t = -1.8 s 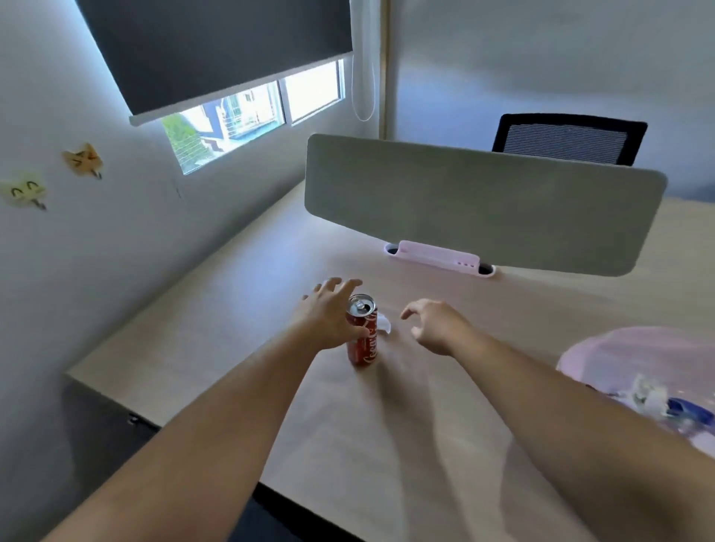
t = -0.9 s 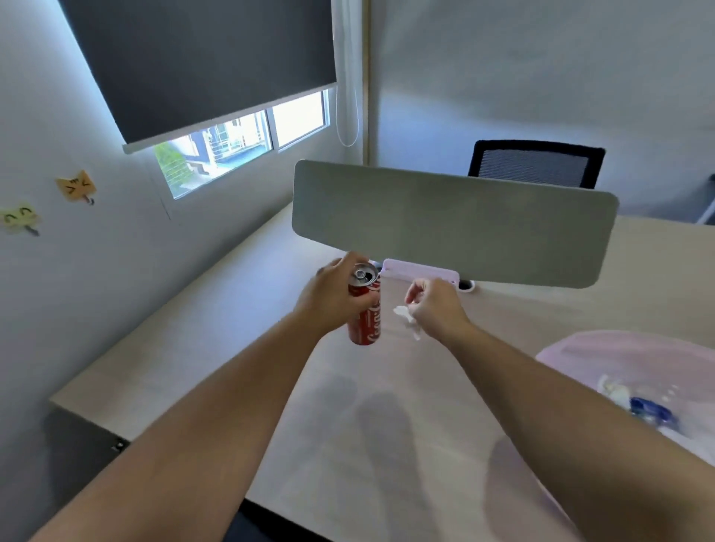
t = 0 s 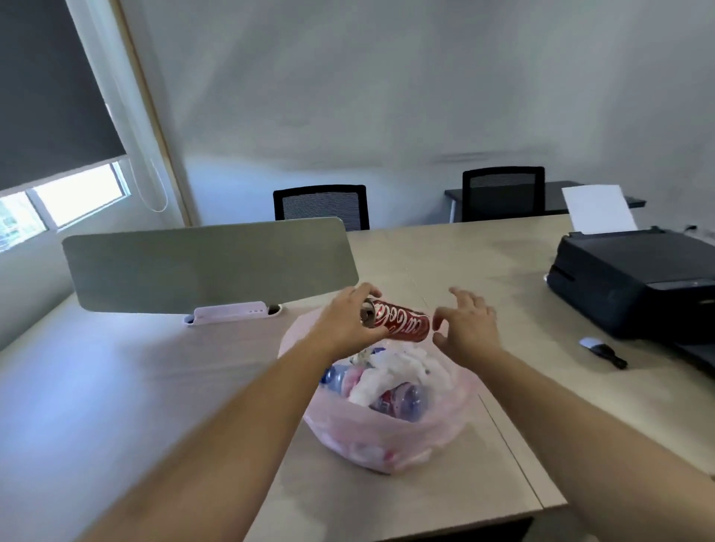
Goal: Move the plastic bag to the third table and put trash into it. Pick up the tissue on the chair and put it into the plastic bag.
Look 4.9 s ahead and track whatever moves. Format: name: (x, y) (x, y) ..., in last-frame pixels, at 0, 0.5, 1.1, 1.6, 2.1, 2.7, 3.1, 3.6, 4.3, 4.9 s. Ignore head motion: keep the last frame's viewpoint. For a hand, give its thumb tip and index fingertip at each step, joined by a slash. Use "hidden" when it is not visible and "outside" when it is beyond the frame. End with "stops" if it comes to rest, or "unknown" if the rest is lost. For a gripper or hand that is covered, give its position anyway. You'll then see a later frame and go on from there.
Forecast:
red Coca-Cola can: (397, 321) (432, 351) hidden hidden hidden hidden hidden hidden hidden hidden
pink plastic trash bag: (382, 397) (361, 382) (365, 379) (237, 355) (216, 376) stops
left hand: (385, 332)/(381, 299) (424, 389)/(417, 349) (290, 365)/(293, 336) (142, 352)/(136, 308) (131, 392)/(121, 344) (29, 531)/outside outside outside unknown
right hand: (436, 334)/(434, 324) (455, 342)/(445, 319) (412, 322)/(402, 294) (295, 298)/(286, 274) (262, 332)/(255, 311) (221, 506)/(212, 486) outside outside outside outside

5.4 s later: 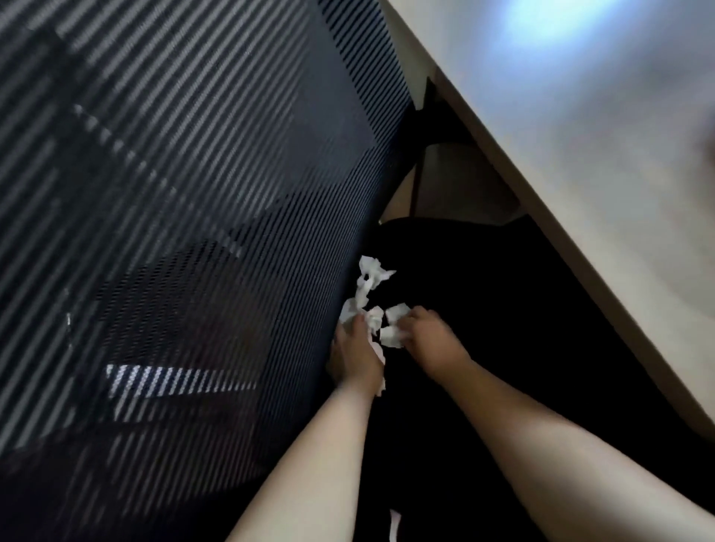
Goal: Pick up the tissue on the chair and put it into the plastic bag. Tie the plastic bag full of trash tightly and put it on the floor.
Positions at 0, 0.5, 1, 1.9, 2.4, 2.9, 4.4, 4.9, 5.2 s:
black mesh office chair: (190, 257) (190, 257) (190, 257) (190, 257) (190, 257) (278, 246) hidden hidden hidden
large wad of white tissues: (374, 346) (382, 346) (389, 341) hidden hidden hidden hidden hidden hidden
small wad of white tissues: (394, 325) (363, 293) (413, 272) hidden hidden hidden hidden hidden hidden
left hand: (366, 347)/(359, 310) (363, 344)/(367, 343) (378, 326)/(382, 336) unknown
right hand: (406, 336)/(399, 325) (374, 294)/(366, 291) (433, 268)/(416, 268) unknown

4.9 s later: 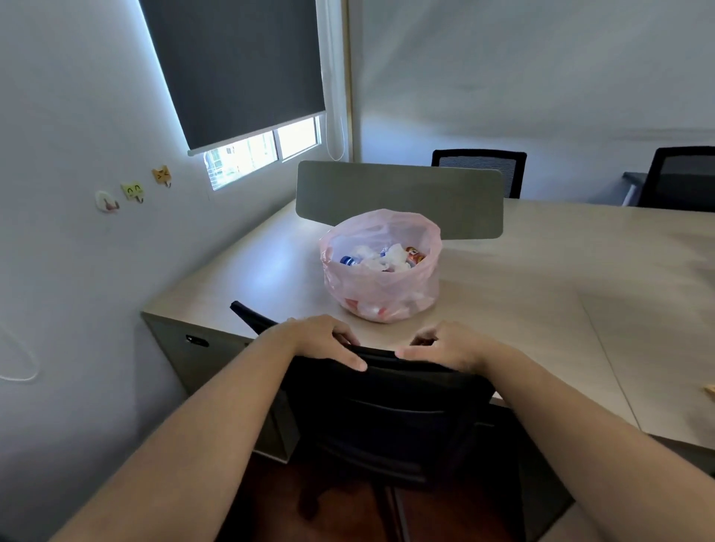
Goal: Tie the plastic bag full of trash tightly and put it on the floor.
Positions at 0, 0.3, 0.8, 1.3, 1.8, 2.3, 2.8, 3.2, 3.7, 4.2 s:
pink plastic trash bag: (381, 266) (381, 266) (381, 266) (383, 257) (399, 280) (403, 280) (395, 260) (394, 269) (394, 275) (398, 278)
black mesh office chair: (385, 413) (301, 251) stops
left hand: (363, 364)/(357, 347) (348, 288)/(348, 279) (349, 247)/(339, 235) (335, 251)/(335, 237) (370, 261)/(370, 253) (363, 250)/(374, 259) (321, 200)/(328, 196) (308, 207)/(311, 204) (316, 201)/(321, 199) (358, 204)/(369, 211)
right hand: (395, 352)/(409, 358) (420, 286)/(425, 294) (422, 246)/(418, 247) (438, 240)/(436, 235) (439, 254)/(436, 247) (445, 252)/(430, 262) (485, 208)/(476, 192) (502, 207)/(500, 199) (418, 238)/(414, 226) (378, 250)/(389, 219)

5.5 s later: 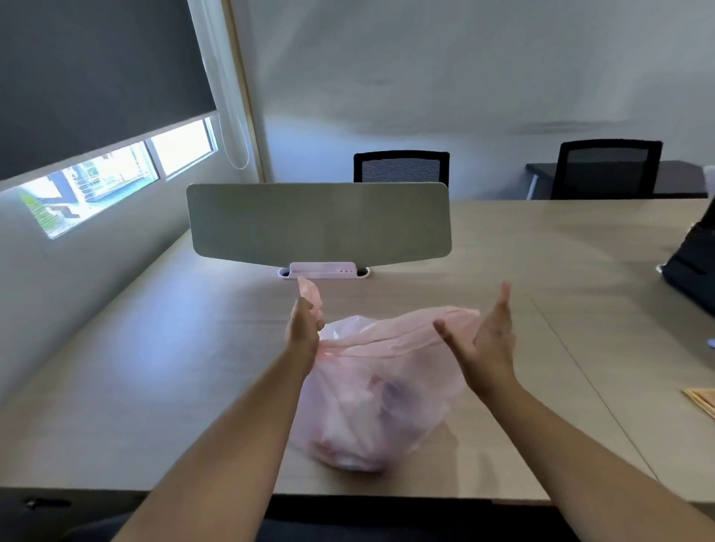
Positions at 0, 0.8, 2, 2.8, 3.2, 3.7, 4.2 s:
pink plastic trash bag: (374, 391) (366, 398) (361, 399) (364, 400) (366, 407) (367, 410) (370, 399)
left hand: (311, 299)/(320, 308) (333, 340)/(338, 331) (340, 307)/(359, 310) (323, 303)/(356, 305) (343, 307)/(364, 329) (355, 349)/(368, 325) (345, 311)/(357, 319)
right hand: (432, 316)/(501, 284) (374, 328)/(360, 334) (363, 342)/(350, 354) (373, 338)/(362, 335) (375, 338)/(373, 342) (374, 328)/(364, 313) (377, 302)/(378, 304)

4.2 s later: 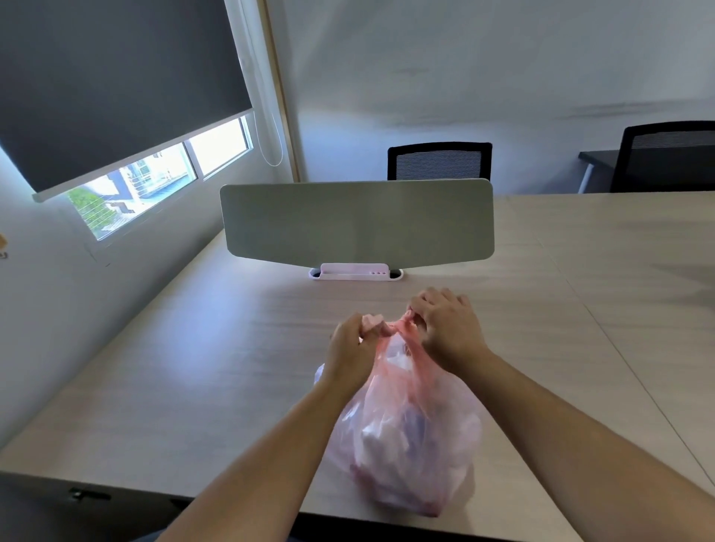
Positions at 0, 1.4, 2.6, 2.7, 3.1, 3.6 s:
pink plastic trash bag: (402, 425) (391, 409) outside outside outside outside
left hand: (376, 326)/(389, 336) (392, 280)/(380, 278) outside outside outside outside
right hand: (411, 316)/(412, 317) (393, 292)/(403, 291) outside outside outside outside

